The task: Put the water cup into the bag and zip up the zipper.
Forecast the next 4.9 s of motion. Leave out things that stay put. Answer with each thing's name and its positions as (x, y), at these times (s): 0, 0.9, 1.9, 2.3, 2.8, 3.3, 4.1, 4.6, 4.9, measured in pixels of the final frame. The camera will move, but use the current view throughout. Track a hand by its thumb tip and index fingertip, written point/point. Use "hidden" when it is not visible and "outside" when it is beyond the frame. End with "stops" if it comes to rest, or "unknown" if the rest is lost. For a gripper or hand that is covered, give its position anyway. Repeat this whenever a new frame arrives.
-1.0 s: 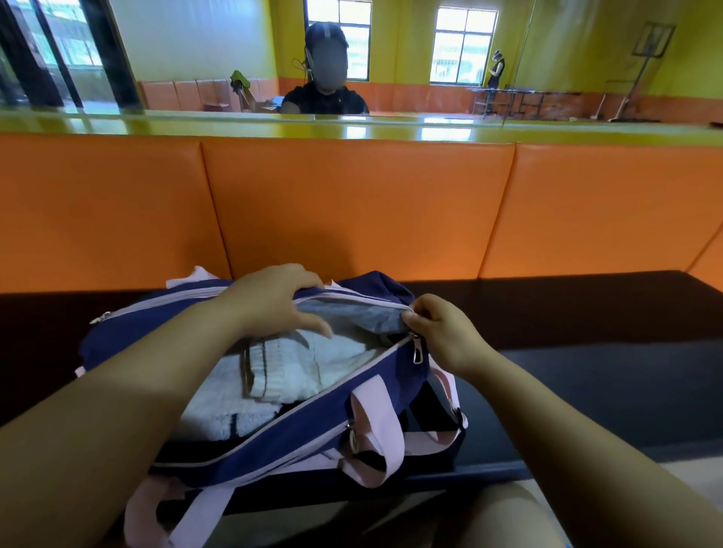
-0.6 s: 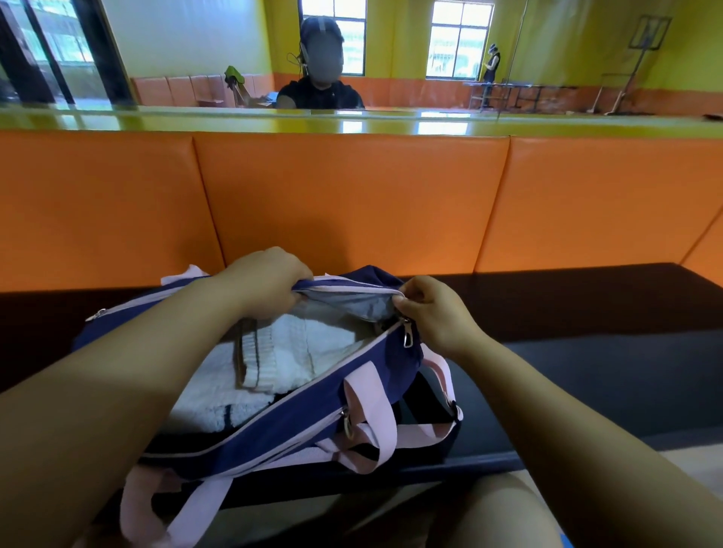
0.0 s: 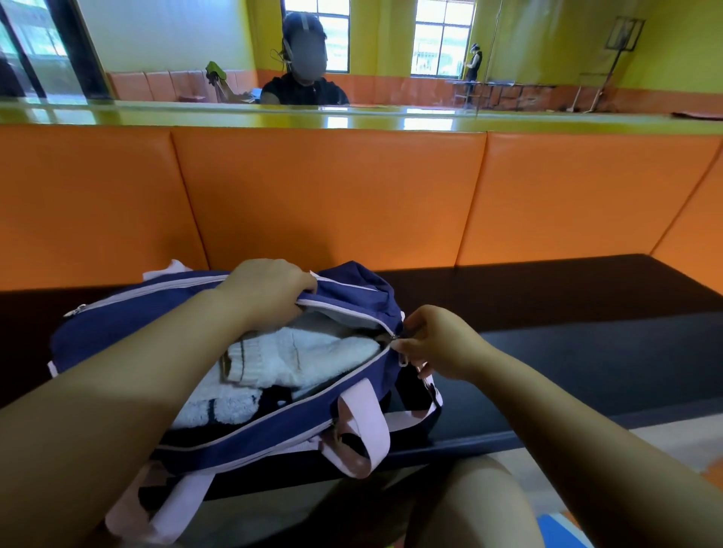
left hand: (308, 305)/(317, 298) (392, 324)/(387, 328) (376, 325)/(360, 324) (329, 334)/(317, 338) (260, 350)/(242, 358) (119, 370)/(108, 385) (75, 399)/(65, 386) (324, 421)/(305, 401) (314, 400)/(311, 394)
right hand: (393, 343)/(405, 349) (429, 316)/(423, 292) (380, 342)/(377, 322) (384, 331)/(385, 319) (355, 334)/(359, 336) (296, 348)/(289, 335) (307, 387)/(301, 355) (366, 403)/(353, 367) (363, 412)/(344, 366)

